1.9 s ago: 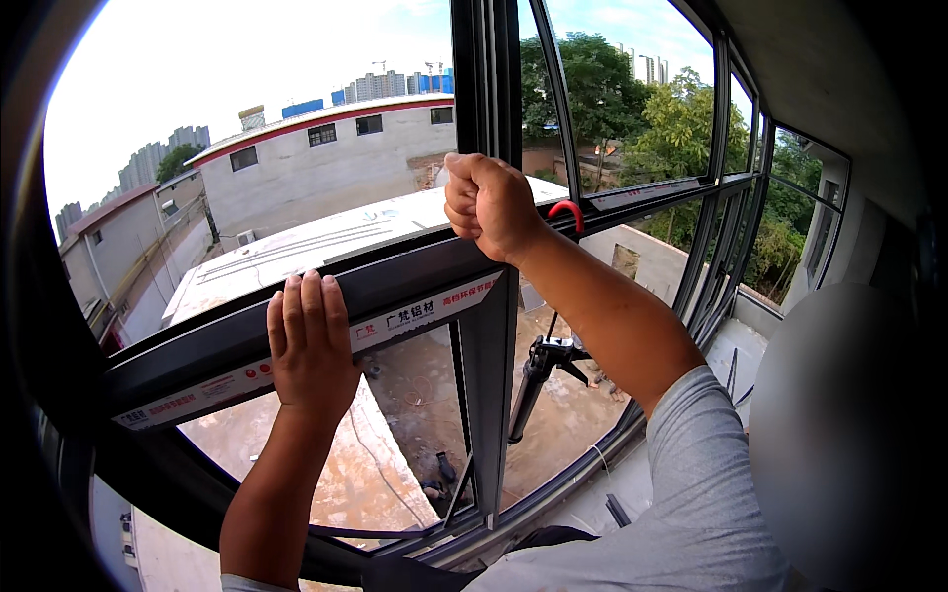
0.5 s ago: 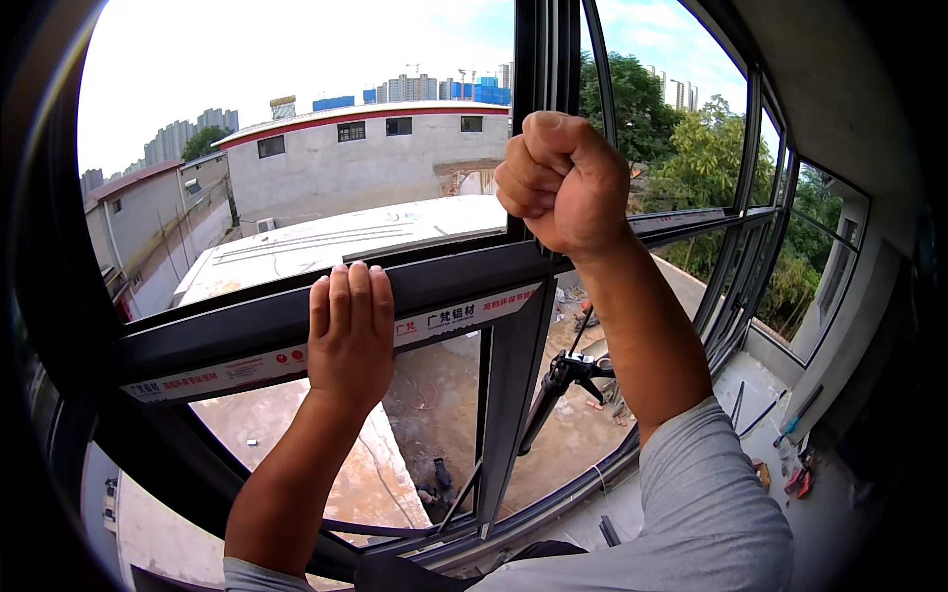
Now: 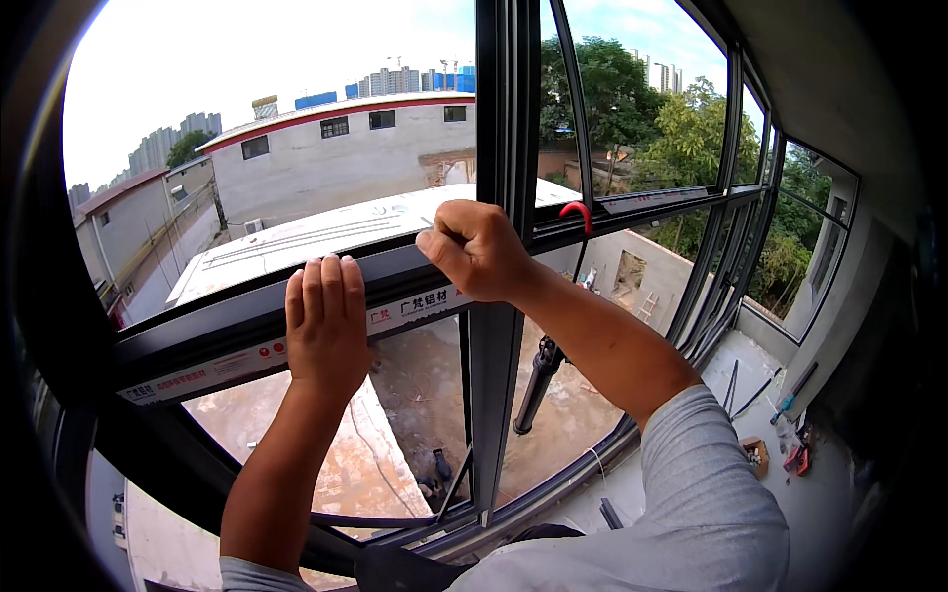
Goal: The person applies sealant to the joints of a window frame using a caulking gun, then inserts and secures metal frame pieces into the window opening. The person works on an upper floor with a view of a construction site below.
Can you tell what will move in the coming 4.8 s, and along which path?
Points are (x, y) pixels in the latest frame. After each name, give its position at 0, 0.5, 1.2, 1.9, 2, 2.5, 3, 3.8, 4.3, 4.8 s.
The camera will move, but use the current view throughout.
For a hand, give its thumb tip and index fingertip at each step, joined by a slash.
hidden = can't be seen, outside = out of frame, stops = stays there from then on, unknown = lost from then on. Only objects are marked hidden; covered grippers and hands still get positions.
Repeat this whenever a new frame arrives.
dark gray metal frame strip: (304, 300) (305, 300) (303, 297) (364, 423) (403, 463) (470, 473) (486, 489) (471, 481) (469, 494) (475, 504)
left hand: (359, 317)/(351, 260) (358, 301)/(348, 262) (352, 293)/(346, 271) (491, 392)/(477, 351) (499, 440)/(481, 406) (483, 492)/(468, 467) (489, 504)/(481, 480) (405, 586)/(388, 572) (417, 563)/(405, 548) (454, 545)/(439, 527)
right hand: (444, 232)/(462, 243) (463, 266)/(461, 251) (469, 264)/(471, 250) (626, 305)/(632, 281) (623, 347)/(625, 325) (537, 504)/(535, 485) (520, 472)/(519, 474) (479, 480)/(480, 480) (499, 487)/(502, 486) (515, 490)/(515, 491)

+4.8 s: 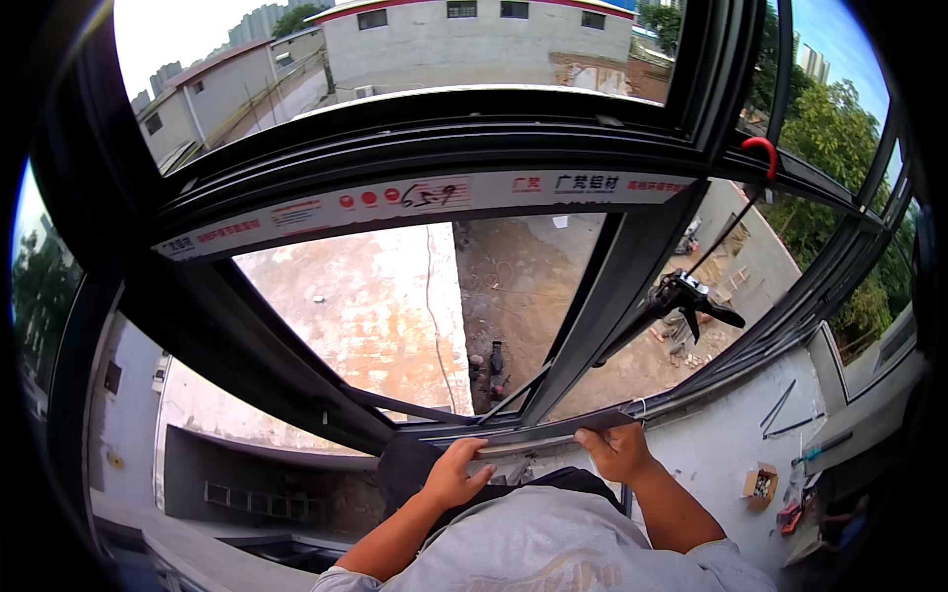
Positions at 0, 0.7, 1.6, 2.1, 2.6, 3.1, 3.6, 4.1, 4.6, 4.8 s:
dark gray metal frame strip: (533, 432) (443, 448) (361, 441) (356, 433) (360, 445) (426, 456) (831, 279) (847, 212) (838, 195) (837, 199)
left hand: (493, 468)/(486, 444) (454, 459)/(429, 434) (355, 444)/(350, 443) (346, 436)/(336, 433) (323, 448)/(314, 440) (326, 454)/(309, 415) (435, 466)/(417, 398) (502, 428)/(495, 400) (534, 422)/(525, 399) (533, 422)/(526, 401)
right hand: (582, 434)/(580, 433) (450, 461)/(445, 451) (506, 461)/(504, 444) (520, 470)/(519, 456) (500, 475)/(499, 461) (517, 475)/(521, 432) (763, 344)/(753, 335) (843, 197)/(839, 205) (829, 183)/(827, 197) (830, 186)/(828, 202)

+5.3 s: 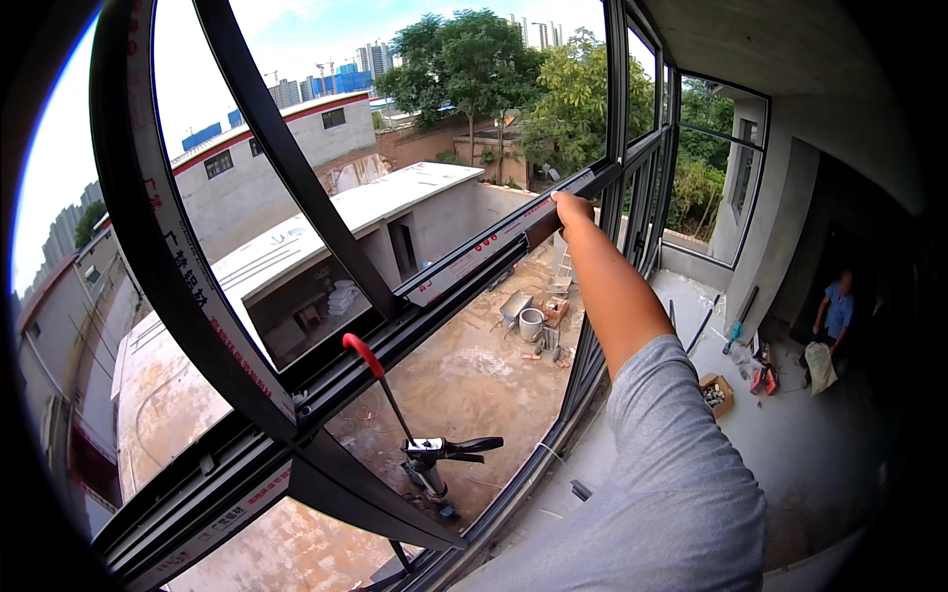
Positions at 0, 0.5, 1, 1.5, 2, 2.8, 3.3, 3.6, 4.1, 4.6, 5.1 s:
dark gray metal frame strip: (575, 198) (577, 198) (582, 201) (580, 197) (578, 196) (584, 199) (595, 192) (579, 196) (576, 192) (546, 198) (549, 199)
left hand: outside outside/(365, 589) outside/(367, 591) outside/(373, 589) outside/(379, 590) outside outside/(383, 591) outside outside outside outside
right hand: (556, 194)/(563, 204) (563, 186)/(585, 193) (570, 187)/(582, 194) (563, 189)/(581, 190) (564, 190)/(576, 190) (582, 188)/(596, 185) (586, 180)/(588, 188) (577, 186)/(580, 193) (562, 181)/(571, 190) (564, 164)/(573, 172) (633, 304)/(633, 307)

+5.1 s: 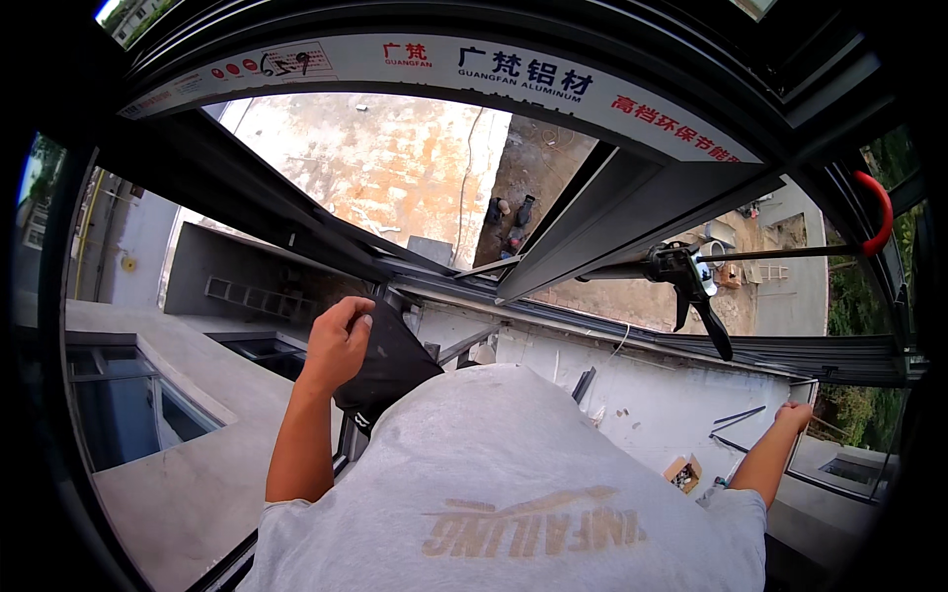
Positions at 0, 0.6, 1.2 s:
left hand: (368, 319)/(370, 307) (389, 288)/(383, 284) (398, 308)/(396, 293)
right hand: (801, 400)/(799, 400) (601, 378)/(601, 379) (589, 390)/(588, 392)

